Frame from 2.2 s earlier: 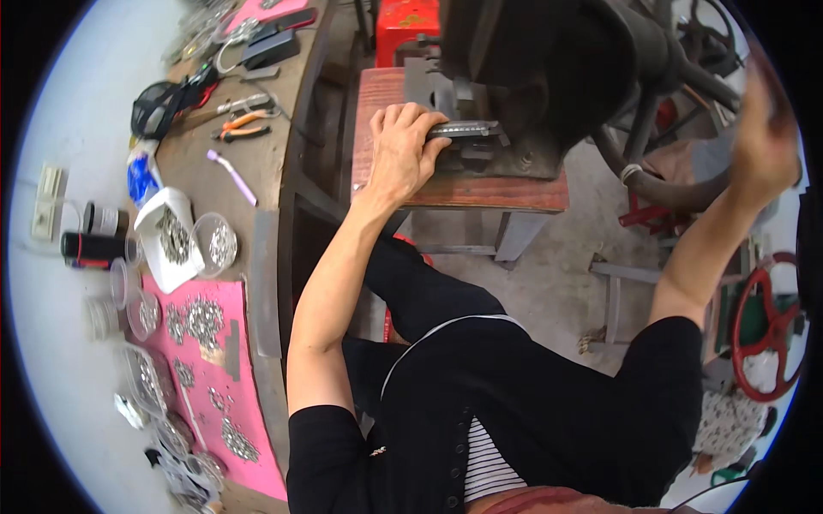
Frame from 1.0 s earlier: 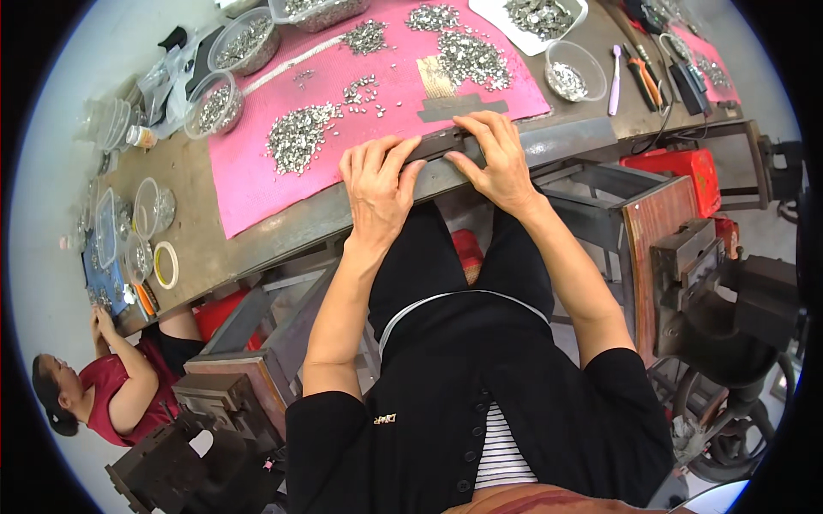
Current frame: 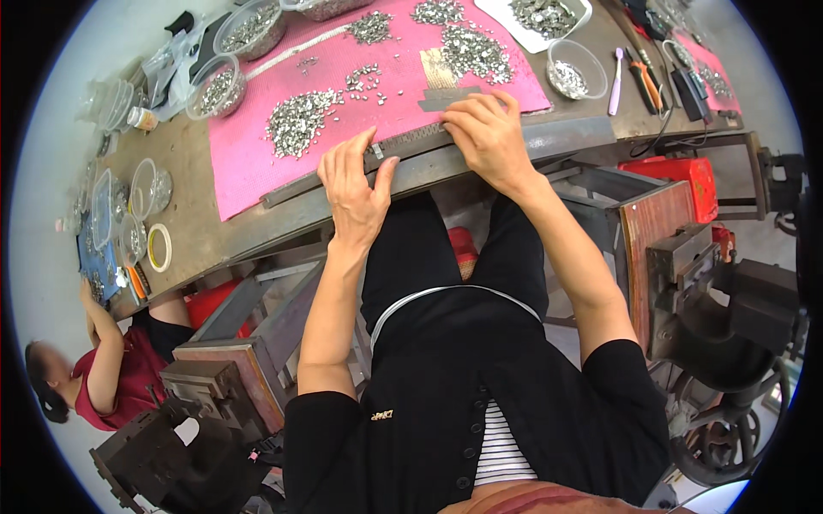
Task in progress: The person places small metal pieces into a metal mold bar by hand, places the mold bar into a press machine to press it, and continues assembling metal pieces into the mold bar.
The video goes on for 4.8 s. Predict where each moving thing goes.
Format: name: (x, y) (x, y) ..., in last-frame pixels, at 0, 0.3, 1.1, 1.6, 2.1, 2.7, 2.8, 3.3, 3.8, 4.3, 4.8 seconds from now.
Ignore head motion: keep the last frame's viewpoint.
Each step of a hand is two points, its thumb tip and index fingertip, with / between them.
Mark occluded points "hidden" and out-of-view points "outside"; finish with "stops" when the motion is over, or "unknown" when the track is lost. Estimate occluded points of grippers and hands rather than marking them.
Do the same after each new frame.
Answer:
left hand: (392, 160)/(370, 130) (394, 160)/(362, 126) (474, 97)/(475, 67) (461, 89)/(461, 81) (473, 88)/(472, 79) (423, 137)/(420, 129) (423, 136)/(421, 128) (432, 130)/(424, 119) (405, 135)/(400, 128) stops
right hand: (450, 128)/(450, 113) (446, 119)/(441, 112) (494, 107)/(485, 83) (501, 96)/(499, 90) (495, 91)/(493, 84) (468, 113)/(469, 106) (450, 128)/(451, 119) (484, 104)/(480, 98) (486, 95)/(494, 92) (468, 113)/(473, 108) (453, 122)/(448, 114)

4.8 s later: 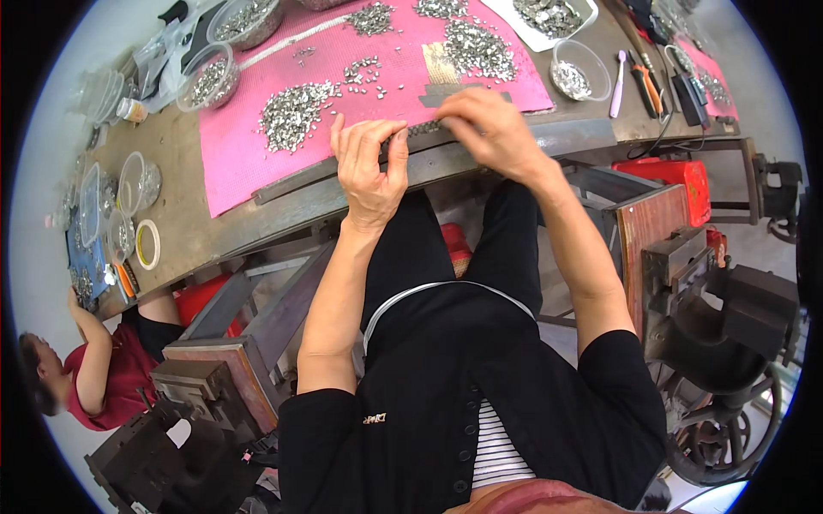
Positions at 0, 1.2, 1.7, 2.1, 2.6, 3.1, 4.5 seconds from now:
left hand: (402, 132)/(399, 125) (332, 118)/(328, 115) (335, 124)/(332, 119) (375, 144)/(374, 140) (381, 146)/(374, 134) (387, 141)/(374, 131) (331, 111)/(327, 106)
right hand: (455, 119)/(450, 111) (561, 56)/(564, 52) (497, 98)/(493, 90) (484, 101)/(486, 94) (448, 119)/(450, 117) (449, 123)/(451, 119) (372, 107)/(375, 100)

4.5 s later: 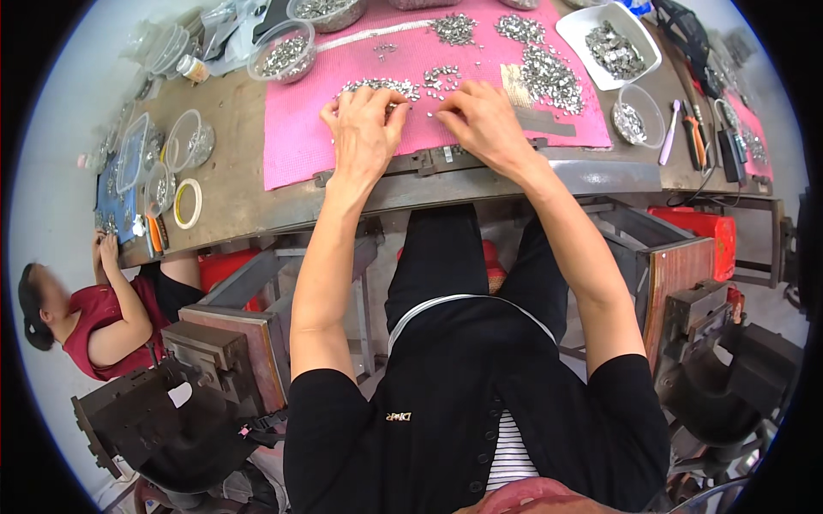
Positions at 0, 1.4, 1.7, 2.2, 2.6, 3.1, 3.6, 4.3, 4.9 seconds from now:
left hand: (404, 110)/(401, 104) (405, 112)/(402, 104) (407, 115)/(404, 107) (458, 157)/(457, 148) (436, 127)/(439, 110) (416, 128)/(411, 99) (399, 123)/(394, 118) (403, 126)/(398, 122) (466, 152)/(465, 144)
right hand: (445, 114)/(448, 108) (423, 101)/(422, 96) (418, 98)/(417, 96) (484, 154)/(488, 145) (483, 154)/(482, 146) (474, 118)/(471, 111) (426, 103)/(418, 99) (426, 104)/(426, 99) (494, 151)/(494, 142)

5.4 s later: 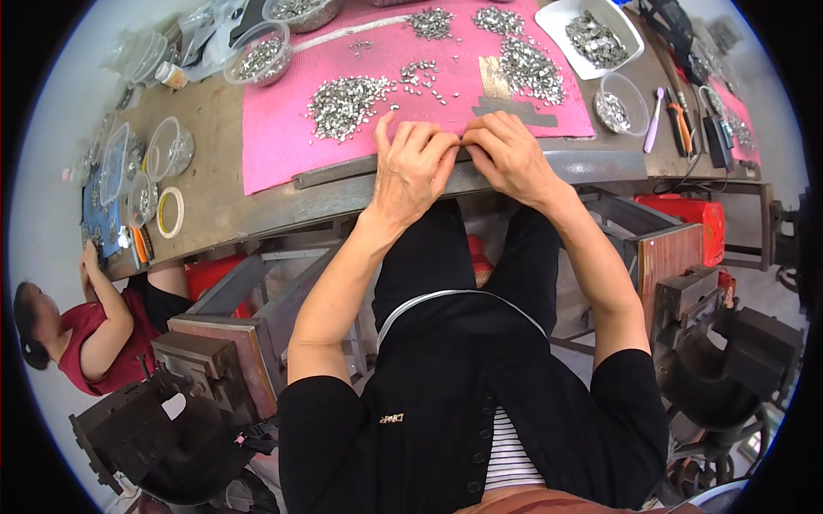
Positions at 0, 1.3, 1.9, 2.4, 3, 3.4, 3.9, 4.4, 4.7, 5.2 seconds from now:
left hand: (451, 151)/(451, 140) (374, 118)/(374, 112) (374, 119)/(374, 114) (376, 123)/(373, 120) (400, 128)/(404, 122) (457, 143)/(447, 127) (418, 170)/(399, 158) (416, 174)/(399, 163) (413, 161)/(394, 148) (414, 160)/(399, 141)
right hand: (474, 148)/(469, 139) (399, 98)/(395, 93) (406, 99)/(406, 92) (483, 135)/(484, 129) (483, 141)/(478, 134) (506, 137)/(504, 125) (499, 161)/(508, 141) (498, 161)/(507, 143) (498, 153)/(502, 130) (469, 150)/(471, 142)

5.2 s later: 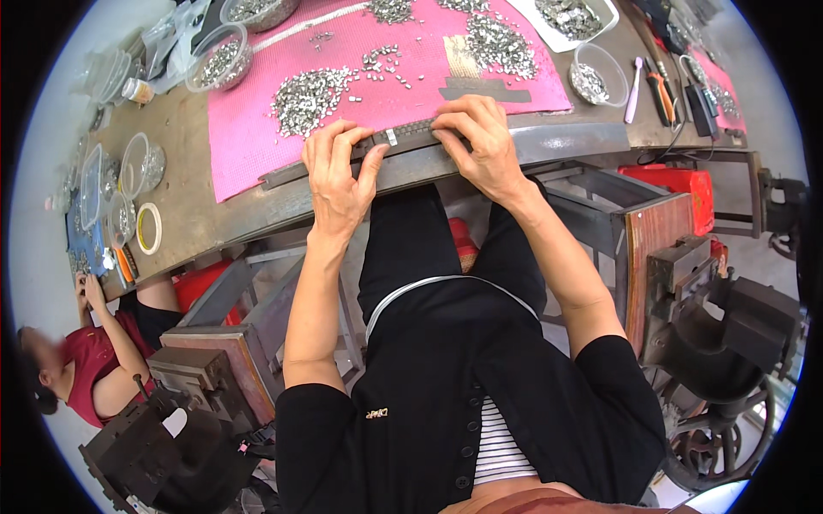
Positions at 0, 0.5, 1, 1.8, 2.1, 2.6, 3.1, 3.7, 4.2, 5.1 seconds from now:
right hand: (439, 133)/(441, 125) (443, 124)/(447, 119) (440, 134)/(437, 124) (440, 127)/(444, 119) (453, 128)/(451, 124) (459, 128)/(455, 121) (446, 119)/(444, 112) (444, 130)/(441, 122) (446, 89)/(446, 83) (442, 125)/(443, 117)

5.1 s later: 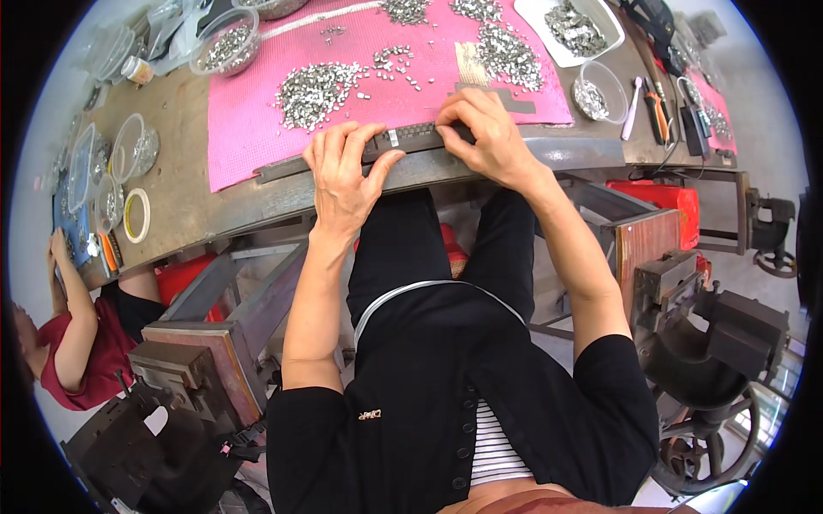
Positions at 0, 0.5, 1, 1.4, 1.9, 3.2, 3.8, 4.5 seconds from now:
right hand: (447, 129)/(450, 121) (450, 139)/(446, 128) (438, 84)/(432, 76) (445, 93)/(440, 83) (433, 93)/(434, 88) (437, 115)/(443, 113) (411, 84)/(420, 76) (423, 116)/(424, 112)

